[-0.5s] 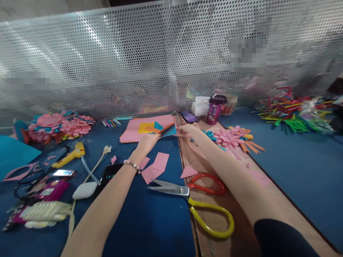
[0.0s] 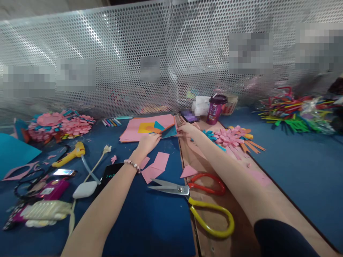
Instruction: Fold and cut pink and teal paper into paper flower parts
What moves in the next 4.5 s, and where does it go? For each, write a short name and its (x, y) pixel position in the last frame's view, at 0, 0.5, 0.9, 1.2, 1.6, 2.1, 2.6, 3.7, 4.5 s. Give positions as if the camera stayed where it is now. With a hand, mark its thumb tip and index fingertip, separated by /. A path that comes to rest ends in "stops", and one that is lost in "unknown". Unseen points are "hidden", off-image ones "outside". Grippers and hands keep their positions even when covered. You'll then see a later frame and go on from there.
folded pink paper piece: (188, 171) (188, 171) (188, 171) (188, 171) (188, 171) (186, 165) (192, 153) (190, 162) (188, 158)
small pink paper square: (144, 162) (144, 162) (144, 162) (144, 162) (144, 162) (144, 162) (144, 162) (146, 161) (161, 154)
scissors with red and yellow handles: (185, 191) (185, 191) (185, 191) (185, 191) (185, 191) (185, 191) (185, 192) (198, 189) (198, 189)
left hand: (160, 138)/(161, 136) (161, 140)/(161, 135) (163, 139)/(163, 135) (163, 139)/(163, 136) (158, 138)/(157, 140) (156, 165)/(156, 155) (185, 196)/(185, 189) (149, 160)/(146, 160) (183, 153)/(183, 149)

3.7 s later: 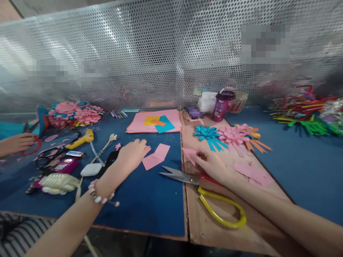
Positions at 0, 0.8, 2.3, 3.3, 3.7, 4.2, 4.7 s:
small pink paper square: (146, 149) (162, 145) stops
left hand: (150, 148)/(147, 149) (182, 143)/(183, 141) (190, 154)/(192, 152) (189, 156)/(190, 154) (196, 167)/(191, 153) (188, 155)/(187, 154) (190, 159)/(188, 157)
right hand: (190, 154)/(196, 161) (191, 154)/(193, 159) (192, 170)/(191, 163) (198, 157)/(195, 155) (198, 157)/(198, 157) (195, 163)/(192, 155) (194, 158)/(193, 160)

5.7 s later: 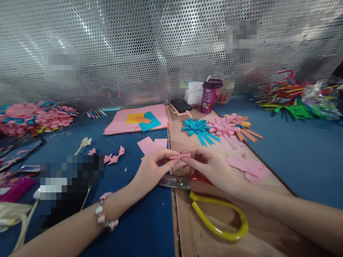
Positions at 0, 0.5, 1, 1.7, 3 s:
right hand: (182, 158)/(180, 157) (183, 158)/(181, 158) (183, 157)/(181, 158) (185, 158)/(182, 158) (178, 165)/(181, 171)

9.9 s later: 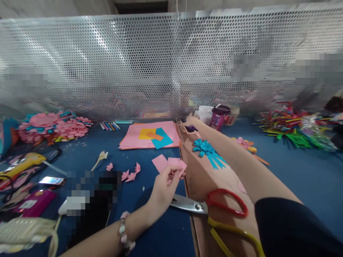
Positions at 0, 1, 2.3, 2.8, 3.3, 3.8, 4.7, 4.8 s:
folded pink paper piece: (178, 166) (189, 179) (190, 186) (188, 183) (188, 181) (191, 178) stops
left hand: (179, 171)/(182, 171) (190, 184)/(188, 182) (189, 188)/(191, 175) (192, 187)/(192, 178) (190, 182)/(190, 180) (194, 192)/(190, 171) (189, 185)/(189, 178) (189, 185)/(189, 178)

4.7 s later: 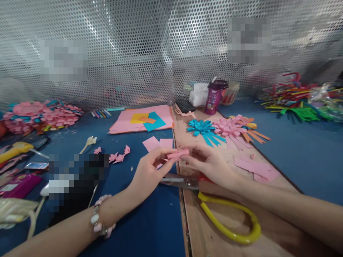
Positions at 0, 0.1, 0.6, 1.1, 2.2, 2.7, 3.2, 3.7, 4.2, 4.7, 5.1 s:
folded pink paper piece: (178, 154) (179, 154) (178, 155) (173, 147) (170, 149) (174, 152) (176, 156) (178, 156) (178, 157) (180, 158) (180, 159)
left hand: (176, 159)/(177, 153) (176, 159)/(177, 153) (174, 158)/(177, 154) (173, 150)/(174, 142) (171, 158)/(170, 148) (172, 159)/(171, 149) (172, 157)/(173, 149) (173, 158)/(174, 149) (173, 159)/(174, 150) (175, 161)/(172, 151) (175, 160)/(174, 154)
right hand: (182, 156)/(177, 149) (182, 157)/(177, 149) (180, 157)/(179, 154) (177, 147)/(176, 146) (175, 151)/(174, 146) (174, 153)/(175, 148) (169, 165)/(174, 164) (172, 170)/(176, 165) (173, 168)/(180, 165) (172, 169)/(175, 163) (171, 173)/(177, 166)

